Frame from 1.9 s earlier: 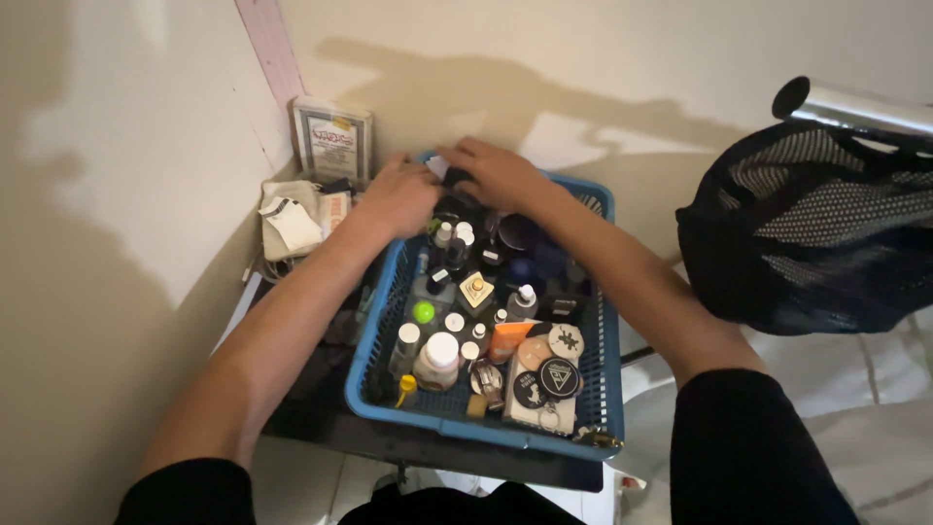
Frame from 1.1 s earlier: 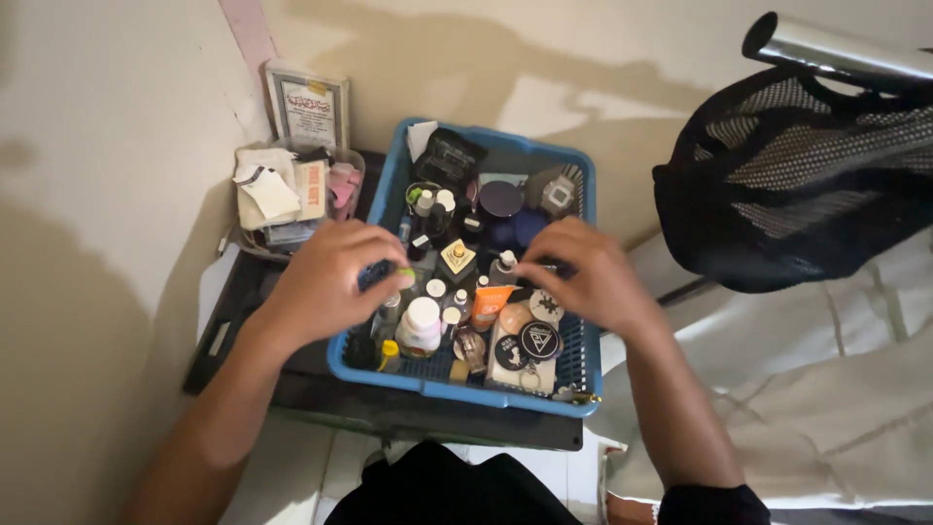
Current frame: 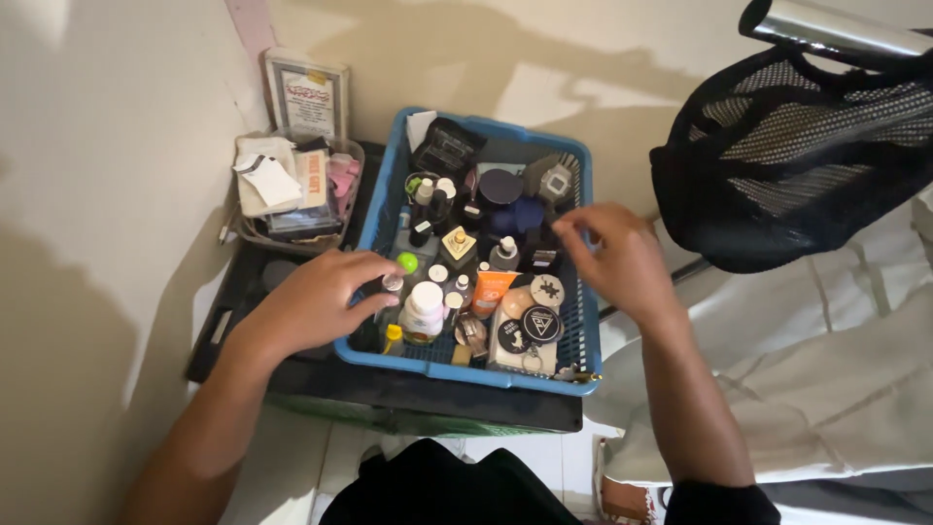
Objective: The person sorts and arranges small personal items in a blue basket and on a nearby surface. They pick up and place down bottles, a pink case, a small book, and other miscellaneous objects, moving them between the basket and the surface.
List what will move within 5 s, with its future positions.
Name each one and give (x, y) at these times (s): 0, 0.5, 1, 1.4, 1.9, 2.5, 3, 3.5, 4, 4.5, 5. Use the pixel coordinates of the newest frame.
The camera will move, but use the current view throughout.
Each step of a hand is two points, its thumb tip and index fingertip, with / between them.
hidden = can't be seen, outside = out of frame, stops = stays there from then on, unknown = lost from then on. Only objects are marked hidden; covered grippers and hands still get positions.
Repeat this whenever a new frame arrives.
yellow pen: (583, 378) (583, 378) (583, 378) (583, 378) (571, 375) (577, 359) (576, 360) (584, 355) (577, 288) (570, 280) (537, 289)
blue strap with white charm: hidden hidden hidden hidden (570, 362) (581, 332) (609, 337) (638, 333) (626, 273) (616, 271) (584, 282)
left hand: (390, 301)/(403, 280) (478, 365)/(471, 344) (545, 327)/(499, 327) (537, 330)/(502, 336) (516, 357)/(474, 375) (519, 360)/(481, 375) (528, 341)/(498, 341) (518, 345)/(490, 359) (525, 344)/(494, 364) (538, 350)/(499, 354) (526, 319)/(519, 299)
right hand: (554, 232)/(555, 226) (572, 286)/(575, 285) (568, 294)/(565, 287) (567, 302)/(563, 289) (571, 381)/(565, 365) (587, 321)/(576, 322) (577, 359)/(578, 333) (598, 337)/(601, 337) (584, 262)/(585, 255) (569, 266)/(573, 256) (533, 287)/(538, 266)

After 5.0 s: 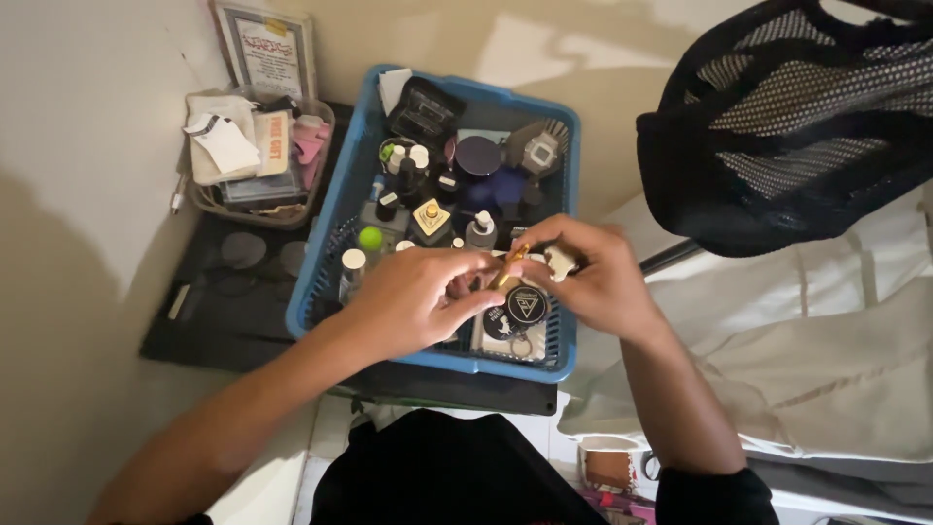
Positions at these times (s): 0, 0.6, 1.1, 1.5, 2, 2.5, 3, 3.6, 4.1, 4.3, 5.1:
yellow pen: (510, 268) (446, 293) (324, 202) (244, 166) (248, 169) (241, 177) (258, 179) (273, 180) (287, 182) (290, 189) (304, 191)
blue strap with white charm: (560, 262) (531, 256) (465, 226) (346, 116) (331, 113) hidden hidden hidden hidden hidden hidden
left hand: (497, 301)/(492, 279) (445, 310)/(444, 298) (338, 226)/(339, 217) (252, 163)/(246, 139) (252, 170)/(251, 153) (245, 176)/(245, 159) (261, 179)/(260, 163) (280, 179)/(278, 164) (294, 180)/(292, 168) (301, 183)/(298, 174) (347, 165)/(347, 159)
right hand: (505, 267)/(510, 245) (542, 262)/(522, 217) (475, 199)/(473, 162) (347, 70)/(354, 53) (321, 86)/(329, 75) (325, 112)/(332, 112) (325, 129)/(334, 116) (312, 128)/(322, 119) (342, 129)/(352, 128) (343, 133)/(357, 132) (346, 94)/(363, 92)

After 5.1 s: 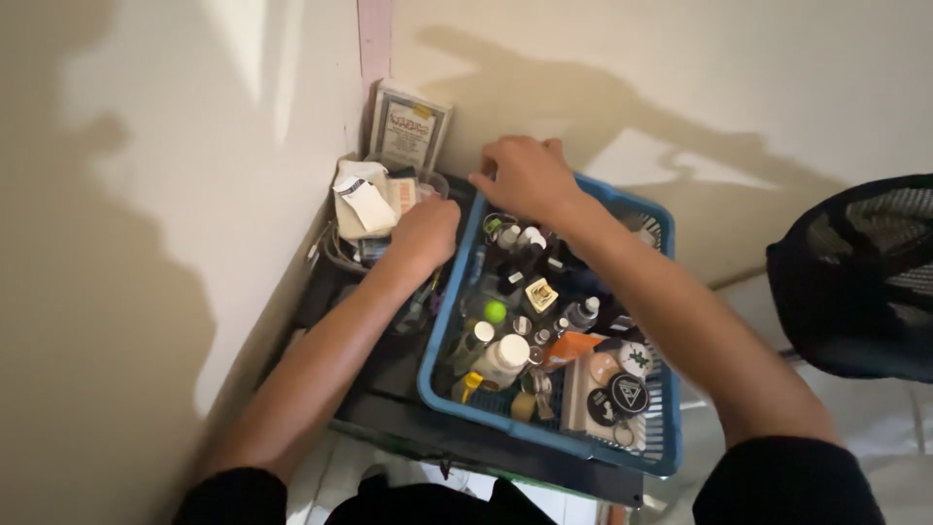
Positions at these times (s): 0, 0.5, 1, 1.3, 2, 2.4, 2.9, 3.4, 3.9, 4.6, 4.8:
pink plastic phone stand: (427, 193) (427, 193) (417, 230) (416, 224) (419, 225) (432, 219) (449, 190) (469, 171) (446, 192) (444, 278) (422, 342)
left hand: (449, 232)/(447, 226) (431, 223)/(426, 205) (407, 238)/(410, 219) (401, 232)/(405, 208) (395, 222)/(403, 194) (411, 240)/(405, 203) (418, 262)/(421, 205) (407, 263)/(418, 240) (431, 242)/(412, 196) (392, 289)/(373, 234) (350, 289)/(384, 251)
right hand: (475, 178)/(487, 176) (464, 187)/(474, 187) (418, 213)/(423, 207) (420, 233)/(417, 203) (423, 205)/(430, 197) (435, 186)/(434, 184) (466, 160)/(466, 160) (497, 145)/(484, 147) (459, 193)/(467, 197) (485, 282)/(487, 265) (461, 361)/(464, 364)

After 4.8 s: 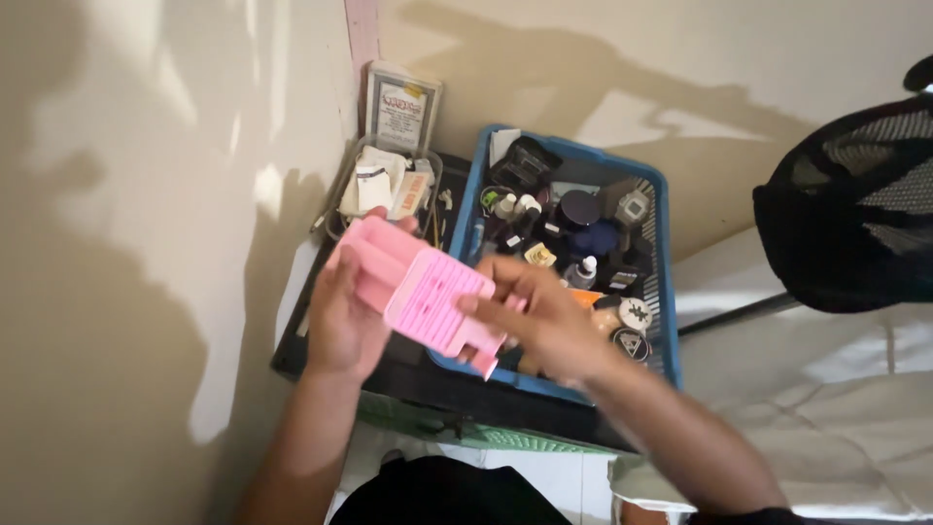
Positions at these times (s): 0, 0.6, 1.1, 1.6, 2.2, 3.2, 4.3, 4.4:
pink plastic phone stand: (423, 292) (416, 409) (441, 497) (411, 512) (388, 454) (353, 385) (367, 327) (369, 325)
left hand: (352, 246)/(382, 214) (363, 369)/(406, 342) (367, 431)/(434, 395) (362, 416)/(415, 416) (327, 411)/(391, 385) (323, 378)/(303, 355) (338, 340)/(316, 313) (337, 338)/(317, 311)
right hand: (460, 307)/(464, 311) outside/(440, 413) (463, 504)/(449, 413) outside/(391, 442) outside/(394, 466) (385, 417)/(390, 358) (401, 355)/(388, 326) (398, 357)/(388, 327)

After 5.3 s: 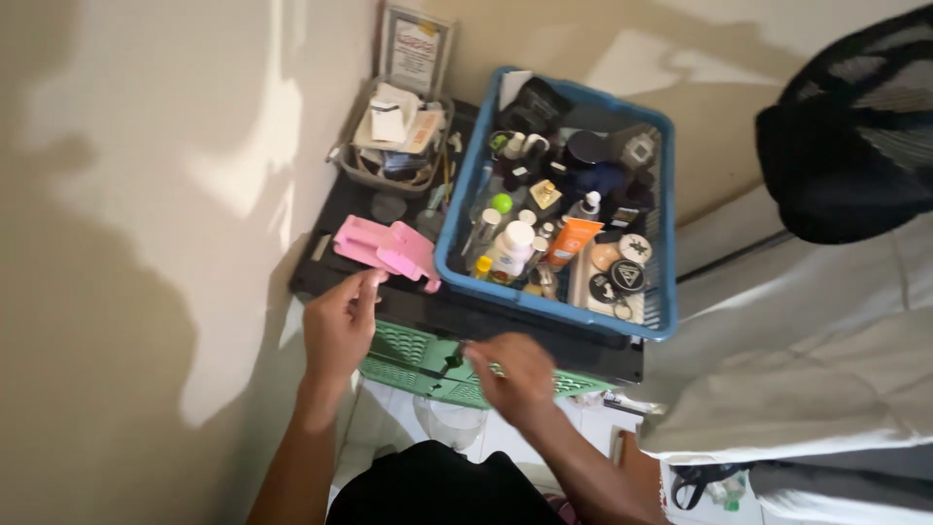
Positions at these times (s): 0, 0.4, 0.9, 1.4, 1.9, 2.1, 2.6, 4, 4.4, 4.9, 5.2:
stack of white pouch, card and booklet: (397, 121) (397, 121) (397, 121) (397, 121) (397, 121) (397, 121) (406, 127) (419, 127) stops
left hand: (372, 281)/(382, 273) (428, 278)/(425, 243) (445, 280)/(430, 240) (457, 289)/(435, 245) (398, 195)/(383, 164) (403, 194)/(398, 143) (417, 192)/(418, 155) (445, 251)/(440, 208) (442, 282)/(433, 241) stops
right hand: (471, 356)/(473, 351) (713, 296)/(695, 302) (661, 288)/(664, 278) (674, 282)/(670, 272) (612, 368)/(616, 360) (513, 373)/(508, 362) (471, 342)/(467, 329) (693, 355)/(686, 347) (674, 311)/(689, 277) (677, 321)/(689, 277) (675, 321)/(687, 275)

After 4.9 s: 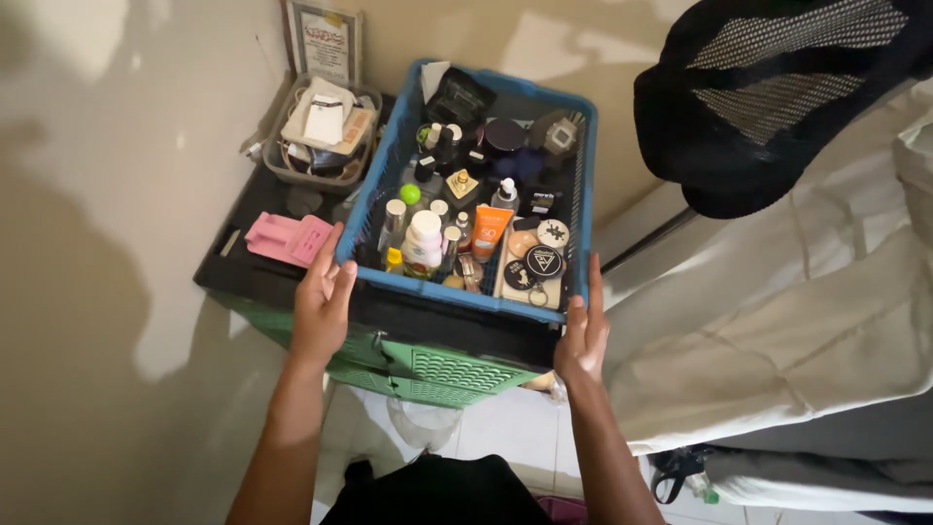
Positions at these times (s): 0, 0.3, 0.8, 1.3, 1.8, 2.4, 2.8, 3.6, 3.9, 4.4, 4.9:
black round badge with triangle logo: (544, 262) (544, 262) (544, 262) (544, 262) (544, 262) (544, 262) (526, 260) (547, 230) (513, 237) (489, 253) (493, 257)
white round badge with dark emblem: (553, 233) (553, 233) (553, 233) (553, 233) (553, 233) (553, 233) (553, 233) (553, 233) (553, 233) (543, 235) (538, 264)
left hand: (346, 269)/(335, 229) (346, 267)/(334, 232) (342, 272)/(347, 254) (349, 276)/(348, 248) (345, 275)/(336, 256) (471, 283)/(470, 277) (502, 286)/(497, 274) (525, 260)/(514, 230) (512, 253)/(514, 238) (481, 263)/(493, 244) (476, 264)/(492, 247)
right hand: (580, 304)/(594, 259) (579, 304)/(594, 257) (511, 319)/(527, 296) (517, 311)/(533, 308) (540, 337)/(550, 323) (554, 267)/(550, 246) (539, 286)/(535, 256) (553, 239)/(543, 221) (552, 241)/(544, 212) (542, 251)/(546, 221) (542, 285)/(533, 252)

